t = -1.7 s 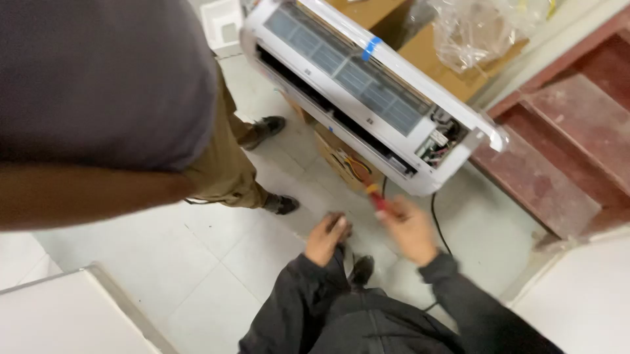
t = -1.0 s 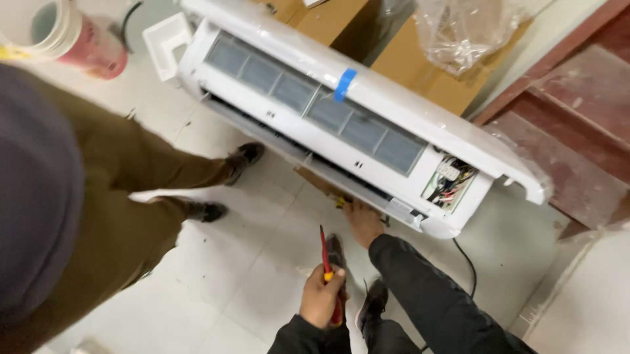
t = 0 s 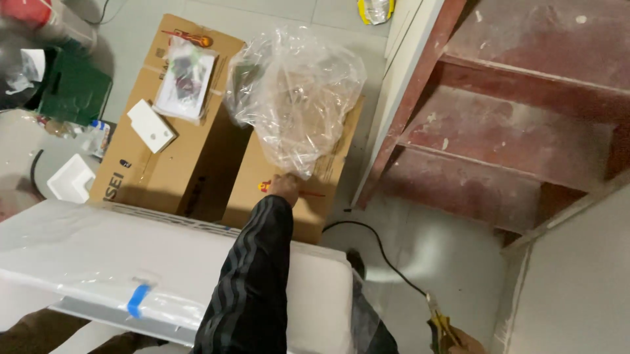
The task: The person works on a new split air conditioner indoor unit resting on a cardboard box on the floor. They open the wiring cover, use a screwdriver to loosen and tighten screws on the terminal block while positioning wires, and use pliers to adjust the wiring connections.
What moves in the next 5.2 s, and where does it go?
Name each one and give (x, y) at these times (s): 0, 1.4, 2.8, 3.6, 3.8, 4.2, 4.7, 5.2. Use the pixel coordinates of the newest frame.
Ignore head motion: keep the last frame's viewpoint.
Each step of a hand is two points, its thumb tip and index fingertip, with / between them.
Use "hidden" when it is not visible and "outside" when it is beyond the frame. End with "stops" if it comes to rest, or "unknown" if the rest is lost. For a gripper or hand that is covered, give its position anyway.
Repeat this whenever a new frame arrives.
red and yellow screwdriver: (285, 190) (302, 206) stops
yellow and green pliers: (440, 325) (352, 341) (339, 301) (346, 301) (368, 304) (429, 281) (299, 170) (305, 174)
white air conditioner front panel: (153, 270) (153, 270) (153, 270) (153, 270) (153, 270) (153, 270) (153, 270) (166, 240)
black cable with colored wire ends: hidden (317, 303) (325, 287) (323, 285) (323, 284) (320, 292) (320, 320) (322, 308)
left hand: (296, 185)/(298, 182) (309, 318)/(308, 303) (323, 299)/(319, 296) (327, 299)/(311, 303) (320, 303)/(311, 300) (306, 300)/(312, 296) (306, 310)/(312, 304) (309, 310)/(315, 302)
right hand: (450, 339)/(439, 327) (349, 343)/(367, 317) (344, 314)/(349, 304) (338, 298)/(346, 309) (364, 305)/(378, 306) (417, 276)/(439, 274) (306, 180)/(303, 161) (408, 300)/(412, 288)

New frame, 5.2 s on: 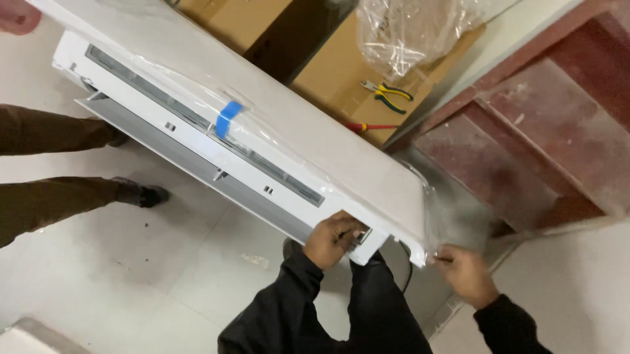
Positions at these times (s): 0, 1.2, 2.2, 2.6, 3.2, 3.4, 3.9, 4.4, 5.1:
white air conditioner front panel: (241, 103) (245, 123) (238, 125) (234, 130) (241, 127) (242, 123) (239, 130) (233, 110) (227, 111)
left hand: (356, 232)/(364, 227) (358, 233)/(362, 229) (356, 231)/(356, 230) (359, 230)/(356, 229) (358, 229)/(356, 226) (356, 230)/(355, 224) (356, 232)/(355, 227) (353, 227)/(351, 222) (349, 226)/(348, 224)
right hand: (436, 256)/(441, 248) (373, 240)/(381, 233) (364, 234)/(366, 234) (365, 233)/(368, 232) (367, 232)/(369, 228) (365, 230)/(369, 223) (369, 235)/(369, 231) (366, 219)/(364, 205) (364, 235)/(368, 228)

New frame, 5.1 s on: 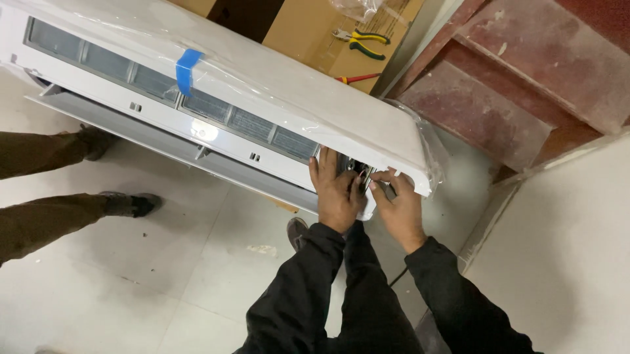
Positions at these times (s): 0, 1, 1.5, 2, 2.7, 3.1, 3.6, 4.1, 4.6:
white air conditioner front panel: (202, 51) (200, 56) (204, 57) (200, 55) (196, 54) (199, 71) stops
left hand: (355, 180)/(354, 179) (358, 176)/(353, 164) (357, 183)/(356, 170) (359, 177)/(353, 168) (357, 174)/(348, 161) (359, 177)/(351, 157) (370, 187)/(364, 165) (367, 184)/(364, 167) (370, 181)/(363, 163)
right hand: (373, 185)/(375, 177) (362, 168)/(367, 161) (377, 172)/(365, 158) (384, 182)/(390, 174) (388, 203)/(395, 186) (343, 236)/(346, 235) (323, 225)/(328, 229) (324, 228)/(329, 229) (358, 233)/(364, 231)

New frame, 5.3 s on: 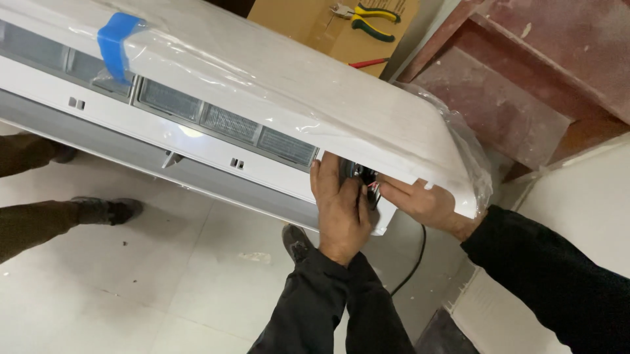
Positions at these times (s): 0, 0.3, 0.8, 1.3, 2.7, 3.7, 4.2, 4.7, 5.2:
red and yellow screwdriver: (362, 64) (362, 64) (362, 64) (353, 65) (326, 217) hidden hidden hidden hidden
white air conditioner front panel: (138, 29) (133, 28) outside (136, 43) stops
left hand: (361, 188)/(362, 177) (362, 186)/(361, 175) (365, 173)/(363, 163) (367, 184)/(367, 162) (357, 191)/(354, 186) (369, 192)/(362, 188) (372, 192)/(366, 186) (367, 187)/(365, 184) (366, 185)/(367, 182)
right hand: (386, 187)/(378, 183) (385, 180)/(376, 171) (396, 187)/(392, 169) (359, 80)/(354, 55) (313, 197)/(310, 193) (319, 209)/(317, 204) (326, 213)/(324, 207) stops

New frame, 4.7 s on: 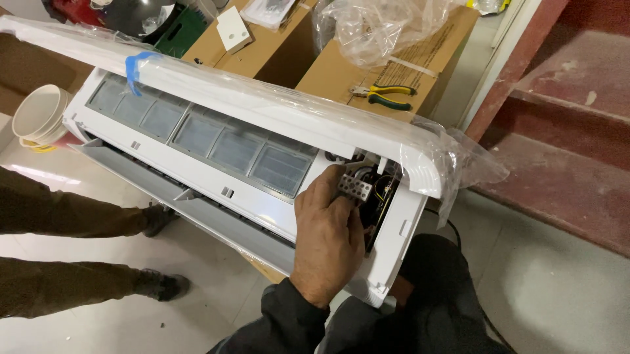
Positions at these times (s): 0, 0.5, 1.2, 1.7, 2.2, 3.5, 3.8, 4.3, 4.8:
red and yellow screwdriver: hidden hidden hidden (429, 260) (438, 267) (443, 225) (441, 223) (428, 247) (483, 226)
black cable with colored wire ends: (356, 205) (362, 206) (366, 212) (369, 216) (375, 216) stops
left hand: (356, 212)/(353, 207) (357, 211)/(357, 207) (362, 217)/(362, 208) (363, 222)/(361, 217) (368, 228)/(366, 225) stops
right hand: (366, 320)/(365, 311) (355, 305)/(356, 295) (394, 280)/(396, 267) (417, 271)/(412, 264) (425, 277)/(420, 268) (423, 210)/(408, 206) (422, 217)/(409, 208) (413, 228)/(403, 215) (461, 223)/(461, 213)

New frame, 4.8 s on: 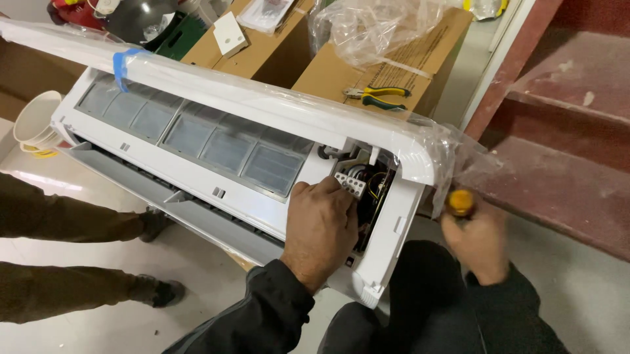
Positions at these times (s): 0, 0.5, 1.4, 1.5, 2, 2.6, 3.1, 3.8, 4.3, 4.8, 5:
red and yellow screwdriver: (460, 207) (327, 220) (297, 146) (293, 143) (326, 129) (367, 150) (376, 158) (352, 151) (344, 146) (361, 158) (363, 160)
white air conditioner front panel: (162, 73) (171, 75) (209, 33) (210, 30) (260, 38) (274, 48) (279, 53) (294, 46) (293, 47) (292, 43) (291, 42)
black cable with colored wire ends: (357, 203) (360, 217) (354, 210) (354, 208) (357, 202) (359, 196) (359, 194) stops
left hand: (351, 208)/(351, 208) (355, 207)/(350, 209) (348, 212)/(348, 215) (349, 211)/(347, 213) (361, 206)/(356, 204) (356, 200)/(353, 200) stops
right hand: (445, 213)/(445, 203) (317, 229)/(296, 199) (301, 150)/(257, 118) (299, 154)/(248, 113) (329, 175)/(297, 107) (367, 162)/(362, 148) (393, 178)/(382, 154) (367, 164)/(352, 140) (358, 165)/(326, 143) (381, 176)/(349, 136) (386, 168)/(364, 139)

